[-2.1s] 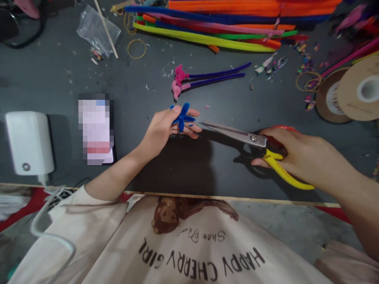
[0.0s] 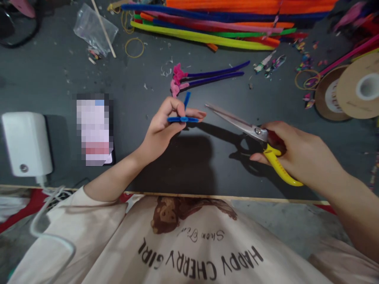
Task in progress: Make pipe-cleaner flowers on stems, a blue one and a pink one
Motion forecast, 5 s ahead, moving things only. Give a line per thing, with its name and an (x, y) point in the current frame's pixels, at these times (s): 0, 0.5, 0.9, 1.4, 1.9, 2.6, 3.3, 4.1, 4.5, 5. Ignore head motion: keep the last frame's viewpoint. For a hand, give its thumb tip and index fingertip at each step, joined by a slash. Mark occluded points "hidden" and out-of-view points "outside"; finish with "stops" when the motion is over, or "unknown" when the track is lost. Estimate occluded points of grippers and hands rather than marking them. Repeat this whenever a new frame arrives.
scissors with yellow and red handles: (261, 136) (250, 144) (248, 144) (247, 144) (258, 135) (253, 137) (250, 141) (252, 142) (252, 142) (258, 138)
left hand: (188, 123)/(181, 119) (188, 119)/(178, 118) (188, 121)/(177, 119) (189, 121)/(175, 118) (186, 114)/(185, 109) (191, 113)/(189, 114) (191, 124)/(188, 126) (194, 125)/(190, 128) (198, 128)/(191, 130) (192, 115)/(191, 123)
right hand: (248, 158)/(257, 135) (241, 166)/(250, 142) (240, 164)/(249, 142) (239, 163)/(248, 142) (247, 157)/(256, 134) (245, 159)/(251, 134) (244, 163)/(251, 143) (246, 165)/(253, 144) (246, 163)/(253, 146) (253, 161)/(259, 142)

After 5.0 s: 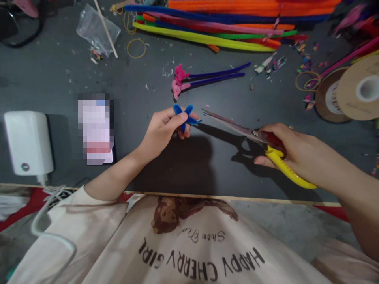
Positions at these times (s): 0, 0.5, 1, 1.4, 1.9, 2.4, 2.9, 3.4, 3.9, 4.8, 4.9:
scissors with yellow and red handles: (259, 138) (252, 147) (250, 146) (249, 145) (247, 144) (245, 143) (246, 144) (248, 145) (248, 144) (249, 141) (250, 141)
right hand: (254, 161)/(259, 142) (249, 166)/(251, 146) (247, 164)/(249, 147) (247, 167)/(251, 145) (246, 164)/(248, 145) (241, 165)/(248, 141) (241, 164)/(247, 145) (243, 166)/(250, 145) (244, 164)/(249, 146) (245, 161)/(257, 137) (247, 161)/(259, 136)

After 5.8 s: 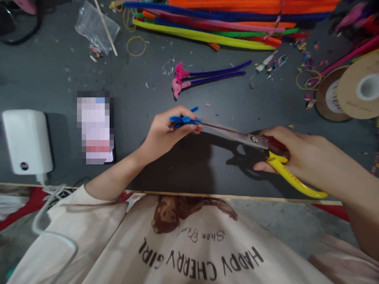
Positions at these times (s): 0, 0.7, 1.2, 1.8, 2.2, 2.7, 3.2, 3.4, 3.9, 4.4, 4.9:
blue pipe-cleaner flower: (185, 121) (187, 124) (184, 116) (186, 121) (186, 123) (185, 113) (175, 108) (179, 108) (182, 108) (184, 112) (184, 117)
scissors with yellow and red handles: (259, 143) (263, 146) (268, 134) (257, 142) (257, 143) (264, 133) (241, 153) (268, 131) (254, 129) (259, 133) (253, 141)
left hand: (202, 127)/(195, 127) (200, 130)/(197, 132) (197, 121)/(195, 117) (200, 127)/(194, 128) (199, 130)/(195, 130) (188, 107)/(198, 112) (173, 96)/(187, 106) (179, 99)/(189, 104) (190, 111)/(189, 110) (191, 107)/(189, 115) (195, 120)/(193, 122)
right hand: (254, 168)/(258, 145) (258, 167)/(260, 147) (262, 159)/(268, 139) (252, 164)/(257, 144) (250, 164)/(255, 146) (255, 156)/(261, 136) (239, 167)/(249, 147) (257, 146)/(276, 129) (242, 145)/(261, 130) (250, 155)/(255, 133) (247, 163)/(254, 139)

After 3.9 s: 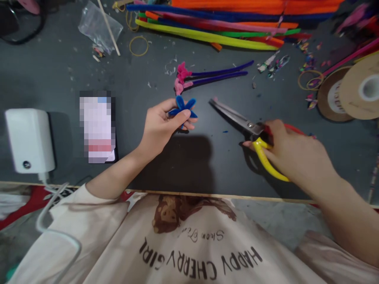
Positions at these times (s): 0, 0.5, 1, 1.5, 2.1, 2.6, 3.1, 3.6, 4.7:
blue pipe-cleaner flower: (184, 108) (186, 112) (186, 117) (187, 119) (188, 120) (189, 122) (186, 115) (187, 118) (189, 121)
scissors with yellow and red handles: (255, 129) (260, 133) (254, 141) (254, 143) (254, 141) (256, 144) (264, 141) (259, 144) (253, 144)
left hand: (192, 110)/(191, 110) (193, 106)/(191, 115) (197, 120)/(194, 122) (198, 124)/(195, 127) (200, 124)/(195, 129) (202, 128)/(196, 131) (191, 112)/(197, 121) (192, 116)/(199, 124) (195, 118)/(202, 127)
right hand: (243, 144)/(262, 130) (252, 155)/(257, 133) (248, 162)/(255, 139) (249, 162)/(254, 141) (250, 164)/(255, 144) (252, 165)/(256, 145) (262, 164)/(266, 142) (255, 165)/(261, 144) (248, 166)/(255, 142)

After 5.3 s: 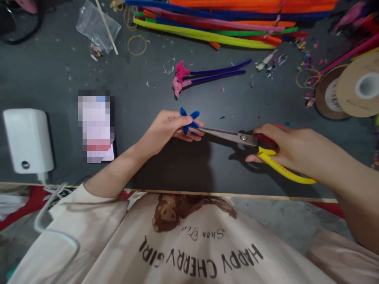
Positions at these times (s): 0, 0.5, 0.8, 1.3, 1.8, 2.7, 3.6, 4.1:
blue pipe-cleaner flower: (189, 120) (182, 109) (184, 116) (185, 119) (185, 117) (188, 124) (187, 114) (183, 109)
scissors with yellow and red handles: (249, 140) (266, 132) (260, 141) (258, 142) (266, 134) (258, 143) (260, 132) (252, 136)
left hand: (195, 117)/(200, 126) (194, 108)/(192, 116) (198, 121)/(192, 122) (200, 124)/(195, 123) (200, 125)/(197, 124) (204, 133)/(200, 134) (187, 103)/(200, 113) (190, 106)/(194, 108)
right hand: (246, 160)/(253, 139) (256, 156)/(264, 133) (255, 165)/(259, 143) (252, 164)/(257, 145) (257, 160)/(262, 138) (255, 165)/(260, 144) (256, 151)/(263, 132) (247, 151)/(259, 135)

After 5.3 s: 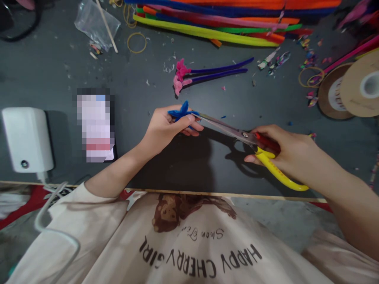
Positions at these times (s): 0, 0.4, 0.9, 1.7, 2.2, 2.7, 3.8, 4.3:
left hand: (195, 116)/(193, 118) (195, 118)/(194, 121) (196, 118)/(195, 122) (198, 120)/(197, 122) (187, 106)/(196, 119) (189, 111)/(196, 123) stops

